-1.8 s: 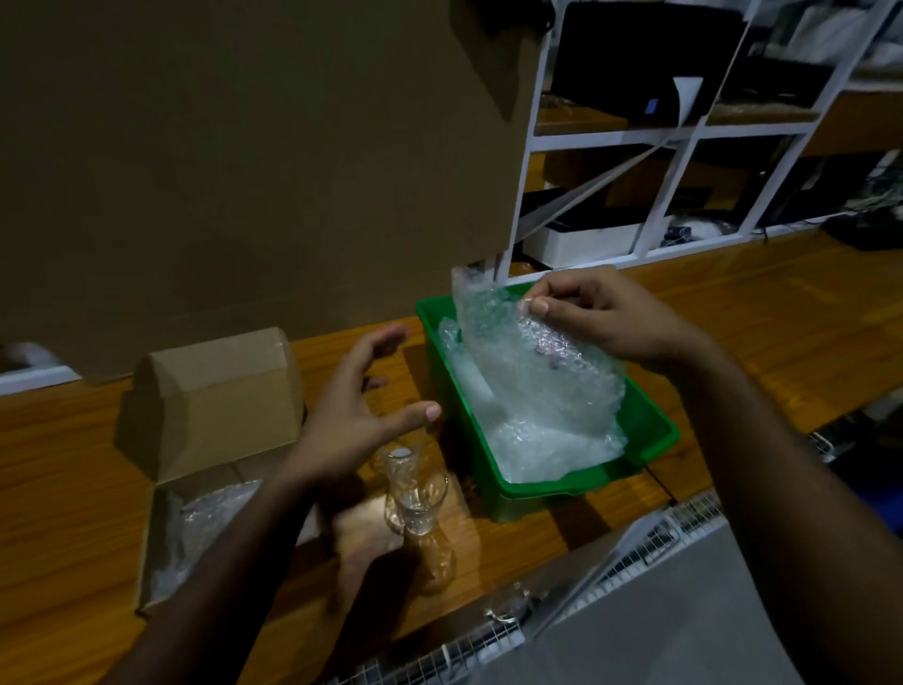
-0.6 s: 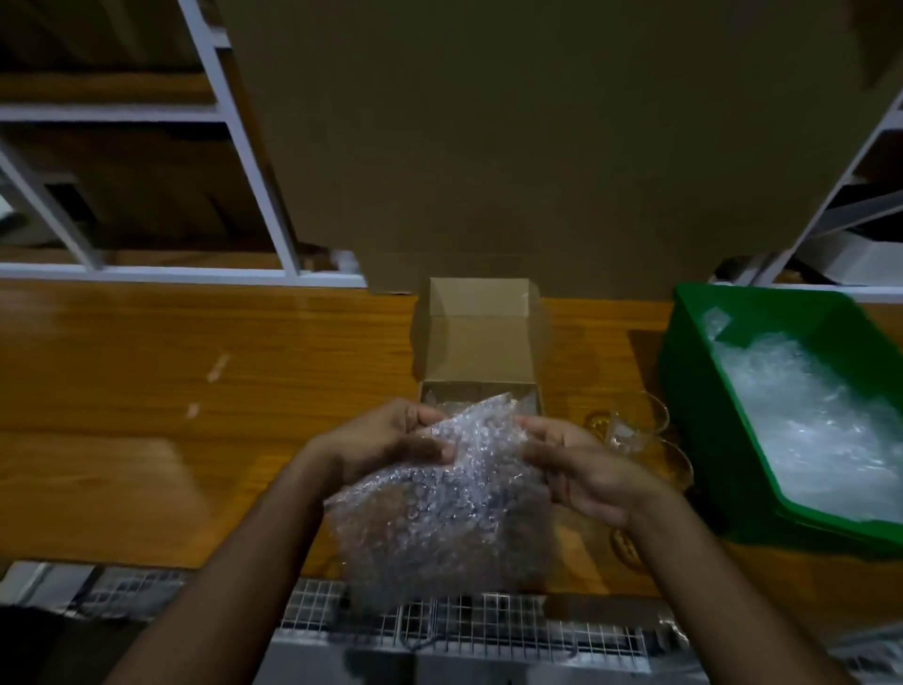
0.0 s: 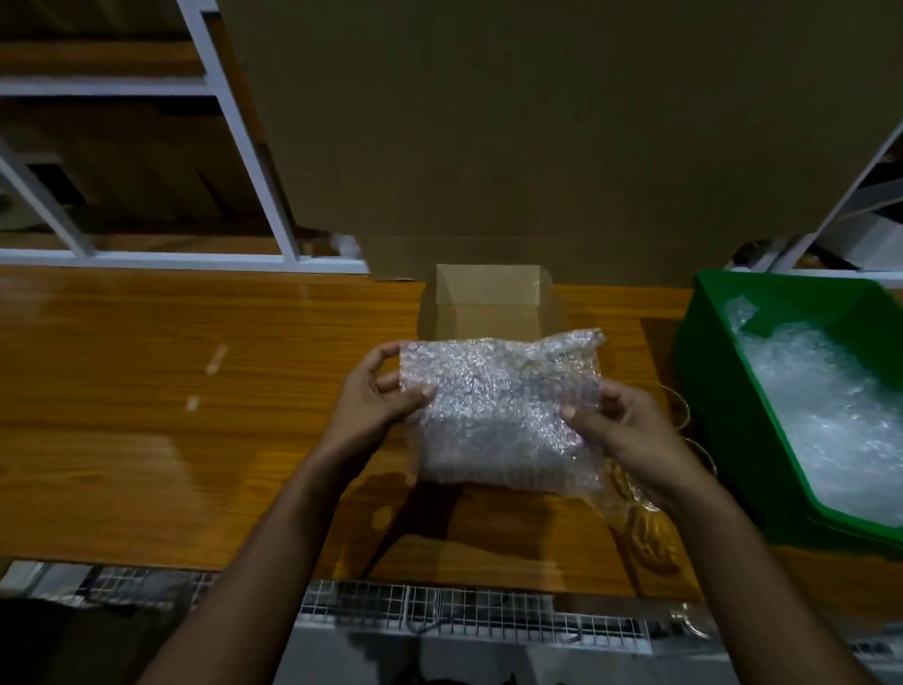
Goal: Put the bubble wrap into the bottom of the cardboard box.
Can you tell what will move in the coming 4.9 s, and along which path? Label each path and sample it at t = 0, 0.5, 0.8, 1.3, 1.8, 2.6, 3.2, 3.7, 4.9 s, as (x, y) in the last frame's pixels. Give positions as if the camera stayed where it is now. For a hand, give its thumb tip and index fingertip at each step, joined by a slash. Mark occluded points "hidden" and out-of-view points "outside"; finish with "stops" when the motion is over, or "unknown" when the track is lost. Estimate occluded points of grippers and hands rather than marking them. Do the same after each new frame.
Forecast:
bubble wrap sheet: (501, 412) (495, 428) (487, 415) (492, 406) (492, 409) (498, 417) (495, 418) (493, 418) (487, 424)
left hand: (432, 396)/(415, 352) (446, 405)/(437, 367) (485, 436)/(471, 422) (494, 438)/(477, 398) (496, 444)/(478, 413) (470, 441)/(470, 398) (466, 448)/(467, 429) (472, 447)/(473, 431) (456, 446)/(444, 437)
right hand: (563, 412)/(559, 392) (545, 405)/(566, 362) (490, 439)/(499, 441) (486, 444)/(491, 431) (492, 438)/(494, 419) (508, 430)/(516, 419) (507, 441)/(513, 437) (507, 455)/(499, 446) (502, 451)/(509, 442)

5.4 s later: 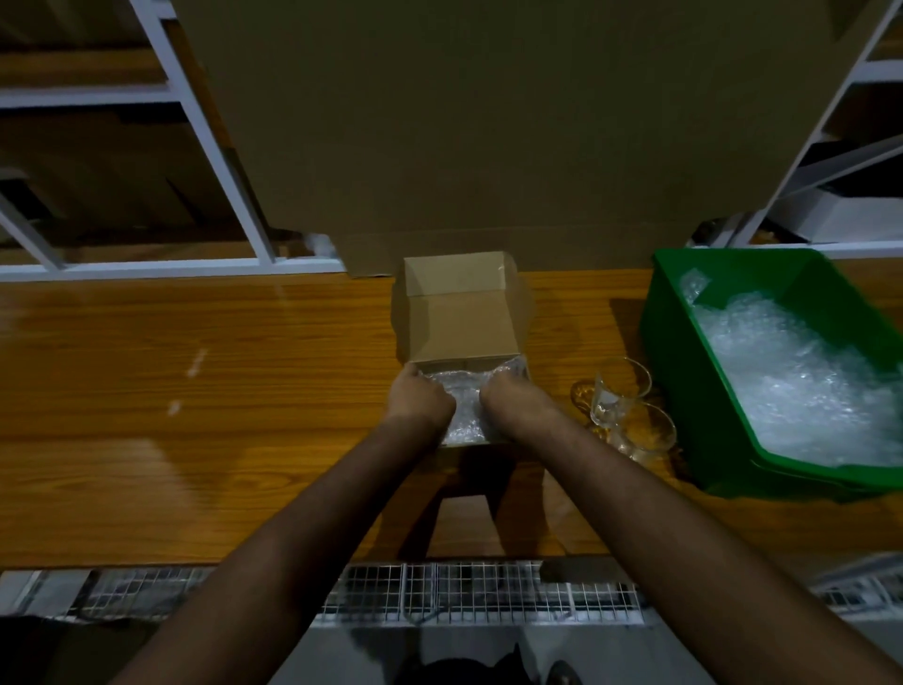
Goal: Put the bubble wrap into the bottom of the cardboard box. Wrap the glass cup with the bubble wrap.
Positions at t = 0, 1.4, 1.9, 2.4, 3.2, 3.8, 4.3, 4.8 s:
bubble wrap sheet: (467, 404) (464, 354) stops
bubble wrap sheet: hidden hidden hidden (823, 381) (799, 373) (885, 276) (537, 459) (488, 433)
small cardboard box: (463, 352) (463, 352) (463, 352) (463, 352) (463, 352) (463, 352) (463, 352) (476, 318)
left hand: (434, 420)/(424, 419) (656, 497)/(599, 406) (663, 496)/(621, 417) (655, 437)/(631, 394) (719, 371)/(721, 343) (753, 359)/(736, 307) (460, 516)/(472, 497) (422, 435)/(428, 423)
right hand: (494, 417)/(496, 416) (742, 422)/(767, 392) (812, 473)/(781, 417) (866, 368)/(868, 369) (816, 403)/(808, 411) outside (512, 530)/(499, 513) (494, 508)/(490, 432)

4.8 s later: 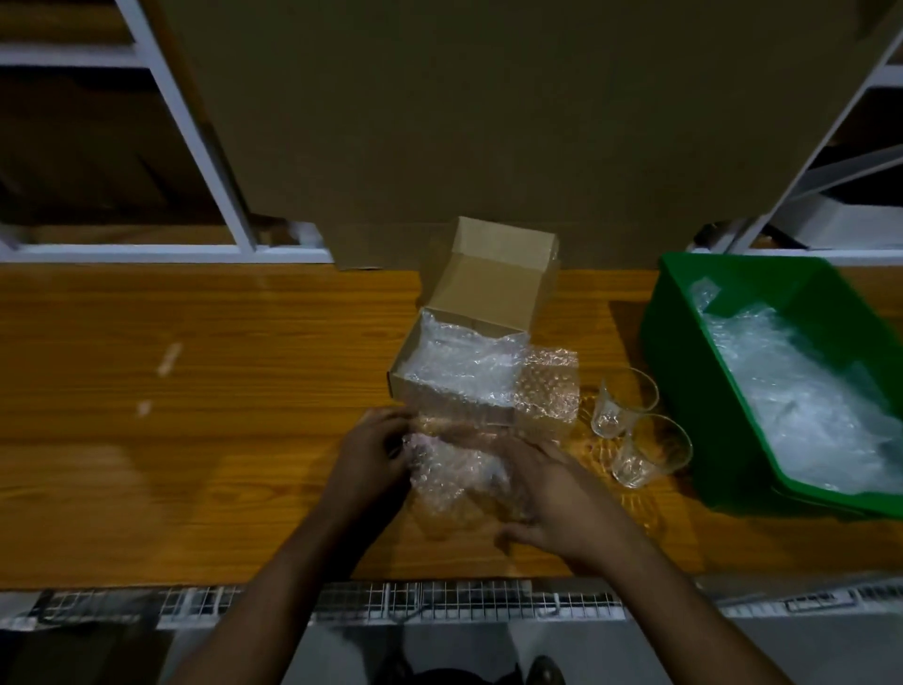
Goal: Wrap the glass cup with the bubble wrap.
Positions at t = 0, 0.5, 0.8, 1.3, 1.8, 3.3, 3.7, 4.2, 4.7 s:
bubble wrap sheet: (487, 445) (463, 475) (463, 494) (468, 512) (463, 489) (474, 478) (466, 479) (474, 476) (474, 475)
left hand: (416, 444)/(423, 432) (413, 550)/(420, 538) (391, 594)/(411, 583) (381, 531)/(398, 547) (393, 477)/(377, 457) (397, 461)/(396, 443) (436, 495)/(414, 454) (444, 499)/(430, 442) (415, 449)/(410, 440)
right hand: (493, 527)/(490, 445) (523, 547)/(512, 543) (508, 649)/(496, 580) (533, 534)/(535, 525) (525, 457)/(540, 440) (547, 456)/(553, 447) (503, 491)/(507, 446) (499, 507)/(512, 459) (543, 469)/(545, 458)

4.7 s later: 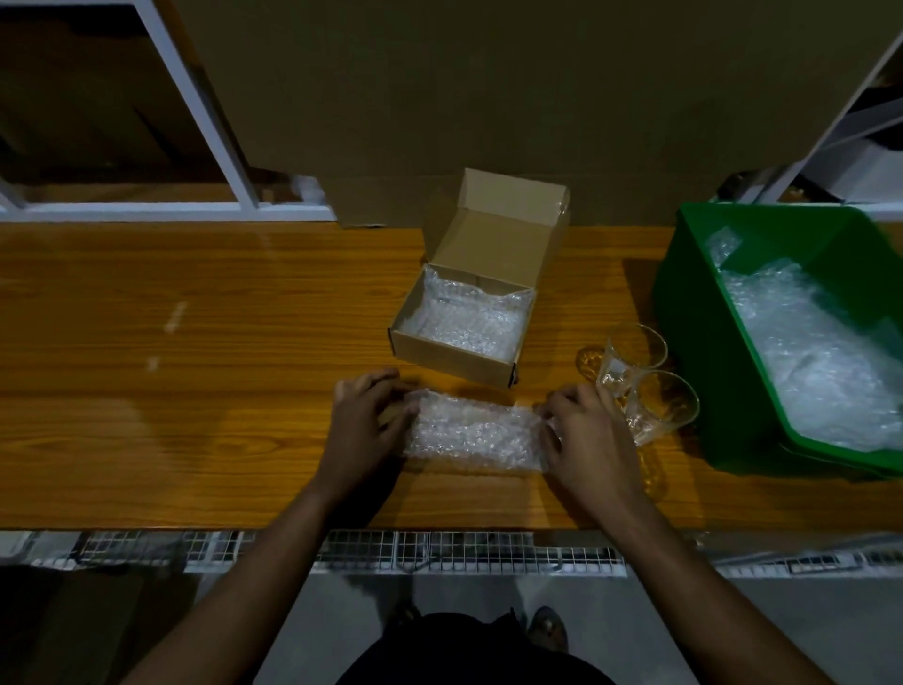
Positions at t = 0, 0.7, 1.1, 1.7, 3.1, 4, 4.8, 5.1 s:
bubble wrap sheet: (476, 431) (491, 431) (496, 428) (494, 415) (489, 407) (503, 429) (576, 429) (688, 388)
left hand: (416, 404)/(412, 396) (458, 450)/(457, 407) (443, 449)/(453, 430) (437, 393)/(432, 389) (485, 402)/(491, 388) (499, 426)/(486, 399) (564, 438)/(552, 407) (562, 446)/(555, 414)
right hand: (546, 425)/(548, 415) (529, 463)/(527, 423) (562, 470)/(546, 445) (563, 417)/(573, 404) (500, 419)/(495, 392) (538, 391)/(519, 373) (585, 445)/(606, 392) (700, 386)/(690, 359)

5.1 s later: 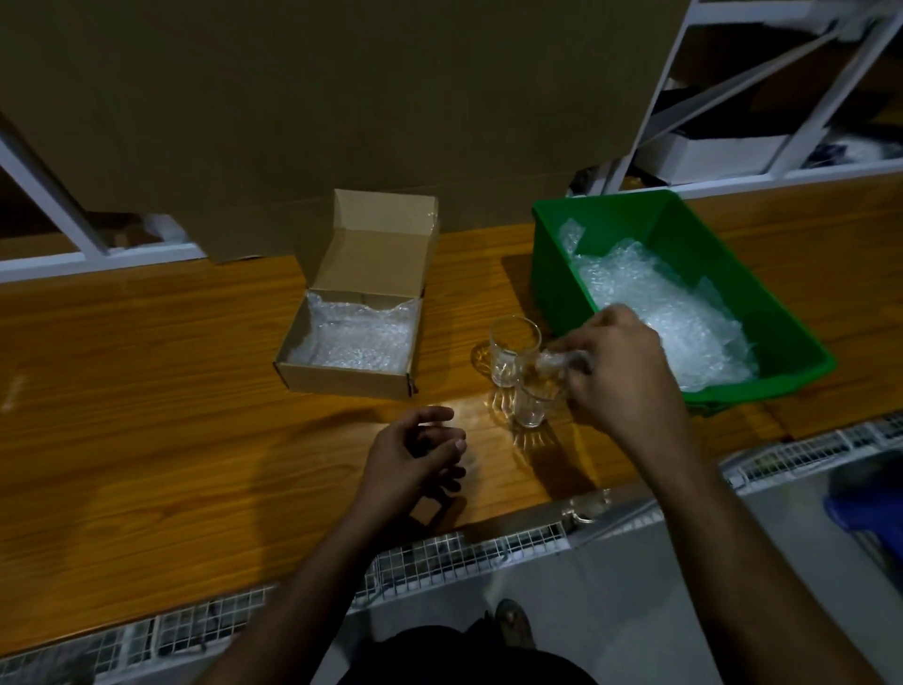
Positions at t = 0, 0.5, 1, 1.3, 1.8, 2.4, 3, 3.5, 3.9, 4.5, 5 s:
bubble wrap sheet: (564, 364) (535, 394) (498, 395) (481, 409) (476, 420) (476, 421) (489, 399) stops
bubble wrap sheet: hidden hidden hidden hidden hidden hidden hidden hidden (646, 315) (697, 265) (540, 319)
clear glass cup: (538, 390) (535, 392) (498, 396) (480, 405) (479, 407) (479, 408) (493, 386) stops
left hand: (460, 442)/(450, 413) (551, 432)/(520, 379) (509, 432)/(486, 383) (493, 445)/(483, 397) (485, 447)/(476, 399) (479, 447)/(475, 396) (502, 431)/(447, 396) (627, 399)/(602, 363) (625, 398)/(607, 361) (602, 362)/(591, 327) (556, 300)/(567, 302)
right hand: (564, 361)/(553, 340) (543, 379)/(525, 376) (555, 385)/(504, 372) (526, 428)/(480, 399) (518, 450)/(467, 404) (518, 459)/(482, 418) (679, 279)/(673, 290) (665, 368)/(672, 333) (692, 334)/(689, 332) (761, 240)/(800, 195) (570, 333)/(576, 273)

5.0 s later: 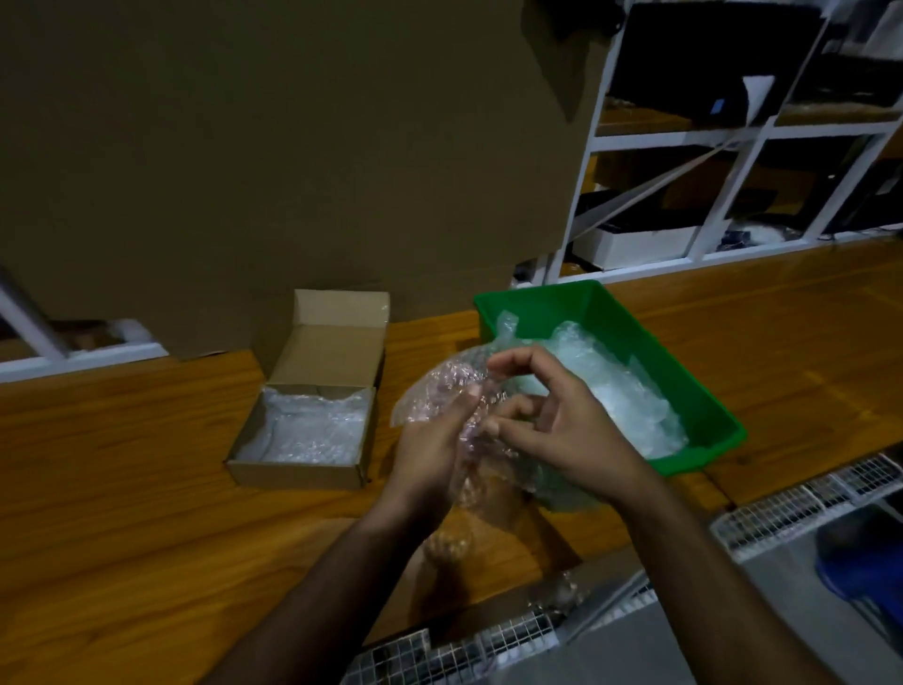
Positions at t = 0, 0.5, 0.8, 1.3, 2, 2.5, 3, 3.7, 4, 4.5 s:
bubble wrap sheet: (466, 410) (307, 547) (248, 517) (218, 546) (251, 568) (264, 558) (271, 559) (275, 567) (274, 566) (284, 566)
left hand: (479, 391)/(493, 392) (260, 484)/(268, 490) (158, 482)/(173, 468) (141, 627)/(146, 618) (168, 602)/(173, 606) (191, 581)/(164, 561) (216, 648)/(215, 598) (179, 601)/(189, 584) (193, 569)/(186, 555) (205, 554)/(187, 540)
right hand: (490, 423)/(490, 369) (371, 428)/(363, 422) (286, 449)/(307, 400) (300, 550)/(292, 537) (323, 546)/(320, 543) (328, 530)/(342, 518) (345, 578)/(341, 558) (339, 552)/(336, 527) (329, 555)/(325, 517) (345, 571)/(343, 566)

